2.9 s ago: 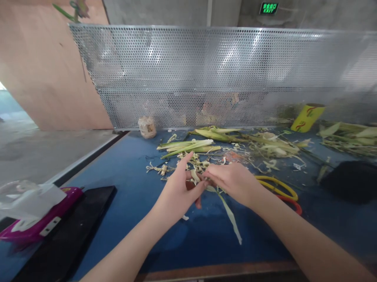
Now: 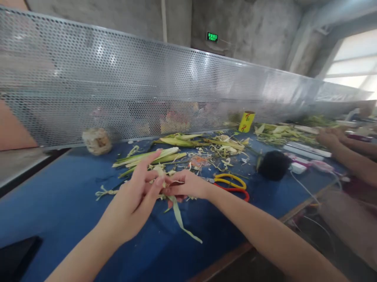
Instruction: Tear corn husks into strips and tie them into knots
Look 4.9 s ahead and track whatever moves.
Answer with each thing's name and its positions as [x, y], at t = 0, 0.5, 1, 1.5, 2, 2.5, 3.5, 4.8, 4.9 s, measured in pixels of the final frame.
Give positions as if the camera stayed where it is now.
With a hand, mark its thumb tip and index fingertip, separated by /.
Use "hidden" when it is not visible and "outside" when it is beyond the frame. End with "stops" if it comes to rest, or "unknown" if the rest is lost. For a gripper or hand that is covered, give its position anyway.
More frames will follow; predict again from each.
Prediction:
pale green corn husk strip: [176, 206] [172, 195] [174, 188] [176, 185] [160, 201] [164, 200] [171, 201] [165, 204] [162, 204]
left hand: [167, 173]/[162, 148] [158, 175]/[152, 157] [161, 177]/[151, 159] [168, 184]/[157, 163] [172, 187]/[153, 167] [170, 187]/[151, 163] [165, 183]/[141, 158] [166, 181]/[134, 154] [163, 180]/[133, 155]
right hand: [162, 194]/[159, 198] [168, 171]/[158, 173] [168, 169]/[163, 168] [171, 168]/[163, 167] [166, 174]/[161, 172] [165, 178]/[162, 173] [169, 175]/[168, 178] [173, 172]/[172, 175] [177, 168]/[176, 172]

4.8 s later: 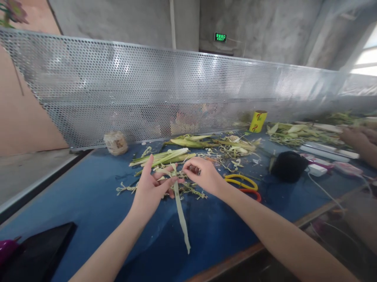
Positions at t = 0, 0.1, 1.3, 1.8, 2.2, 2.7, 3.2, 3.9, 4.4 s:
pale green corn husk strip: [178, 199] [175, 199] [182, 165] [184, 165] [185, 163] [180, 173] [180, 175] [175, 175] [177, 178]
left hand: [178, 178]/[150, 153] [176, 176]/[148, 154] [176, 177]/[151, 151] [177, 177]/[160, 155] [177, 177]/[156, 153] [174, 178]/[153, 151] [174, 179]/[152, 150] [174, 182]/[166, 155] [181, 184]/[175, 158]
right hand: [185, 170]/[184, 173] [188, 166]/[187, 170] [180, 173]/[178, 171] [180, 173]/[179, 170] [180, 171]/[181, 169] [178, 182]/[177, 182] [182, 189]/[182, 194] [181, 181]/[182, 185] [186, 178]/[187, 181]

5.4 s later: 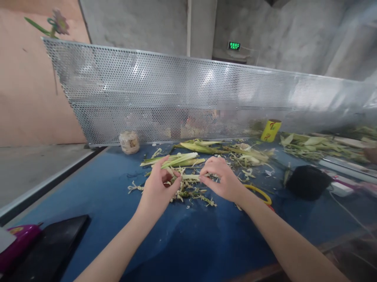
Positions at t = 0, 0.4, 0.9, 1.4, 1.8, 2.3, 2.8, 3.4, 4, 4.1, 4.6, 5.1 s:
pale green corn husk strip: [190, 178] [191, 185] [186, 192] [192, 201] [192, 198] [200, 186] [195, 199] [194, 198] [194, 198] [193, 198] [189, 199] [188, 184]
left hand: [182, 177]/[171, 157] [193, 194]/[181, 160] [196, 190]/[179, 160] [205, 200]/[179, 163] [204, 200]/[172, 164] [201, 194]/[175, 172] [195, 192]/[177, 174] [195, 191]/[176, 167] [193, 191]/[181, 167] [194, 192]/[181, 167] [190, 189]/[177, 165] [185, 179]/[177, 167]
right hand: [199, 178]/[203, 184] [192, 187]/[191, 192] [196, 185]/[187, 192] [192, 180]/[199, 193] [190, 189]/[191, 189] [212, 166]/[211, 175] [197, 193]/[199, 197] [197, 192]/[200, 194] [194, 194]/[196, 197] [193, 194]/[195, 197] [191, 195]/[193, 196] [194, 177]/[185, 166]

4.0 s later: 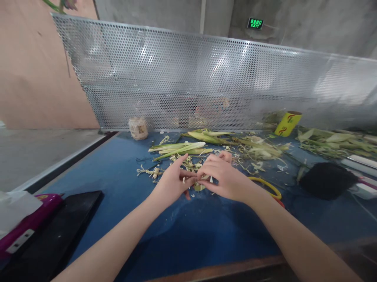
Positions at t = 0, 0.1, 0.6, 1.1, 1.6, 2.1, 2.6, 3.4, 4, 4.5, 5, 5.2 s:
pale green corn husk strip: [199, 184] [198, 184] [194, 185] [194, 170] [196, 172] [196, 174] [200, 174] [204, 174] [197, 181] [198, 172] [206, 165] [206, 161]
left hand: [199, 178]/[188, 154] [199, 178]/[188, 154] [196, 176]/[184, 151] [192, 165]/[183, 153] [191, 177]/[192, 148] [193, 161]/[189, 151] [203, 171]/[192, 155] [213, 185]/[207, 168] [201, 168]/[193, 156] [201, 178]/[195, 155] [202, 185]/[202, 173] [200, 185]/[202, 176]
right hand: [199, 180]/[201, 183] [199, 180]/[201, 183] [196, 181]/[199, 182] [201, 163]/[192, 151] [198, 169]/[197, 149] [200, 168]/[194, 162] [206, 163]/[195, 157] [209, 168]/[202, 148] [206, 174]/[201, 165] [214, 158]/[213, 154] stops

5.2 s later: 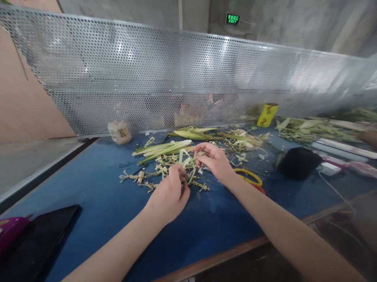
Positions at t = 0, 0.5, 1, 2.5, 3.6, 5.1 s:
pale green corn husk strip: [188, 161] [195, 175] [167, 164] [160, 179] [170, 181] [175, 173]
left hand: [185, 185]/[187, 176] [179, 172]/[150, 147] [168, 159]/[165, 152] [179, 167]/[168, 153] [179, 166]/[170, 153] [170, 164]/[178, 153]
right hand: [196, 157]/[195, 151] [189, 168]/[187, 159] [189, 168]/[186, 160] [184, 168]/[184, 169] [181, 165]/[186, 171] [193, 158]/[198, 163]

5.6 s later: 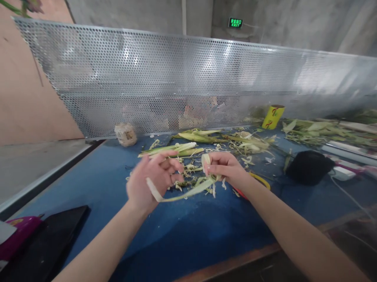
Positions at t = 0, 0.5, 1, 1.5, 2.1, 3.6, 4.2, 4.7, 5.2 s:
pale green corn husk strip: [199, 186] [197, 194] [182, 190] [183, 191] [179, 191] [193, 166] [193, 165] [194, 171] [185, 170]
left hand: [150, 152]/[177, 155] [196, 191]/[210, 177] [202, 184]/[205, 185] [197, 174]/[202, 174] [193, 174]/[196, 173] [189, 173]/[185, 158] [191, 175]/[189, 163] [188, 174]/[187, 165] [183, 175]/[182, 164]
right hand: [206, 167]/[210, 173] [200, 172]/[196, 175] [196, 170]/[192, 173] [199, 166]/[194, 159] [204, 176]/[193, 174] [193, 169]/[196, 169] [190, 171]/[195, 168] [186, 183]/[188, 185] [191, 181]/[190, 187]

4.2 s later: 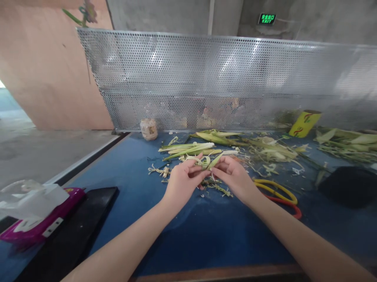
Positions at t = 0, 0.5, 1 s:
pale green corn husk strip: [213, 163] [214, 169] [204, 167]
left hand: [212, 172]/[210, 160] [208, 171]/[207, 163] [202, 171]/[201, 161]
right hand: [210, 168]/[215, 166] [205, 179]/[207, 182] [209, 178]/[208, 184]

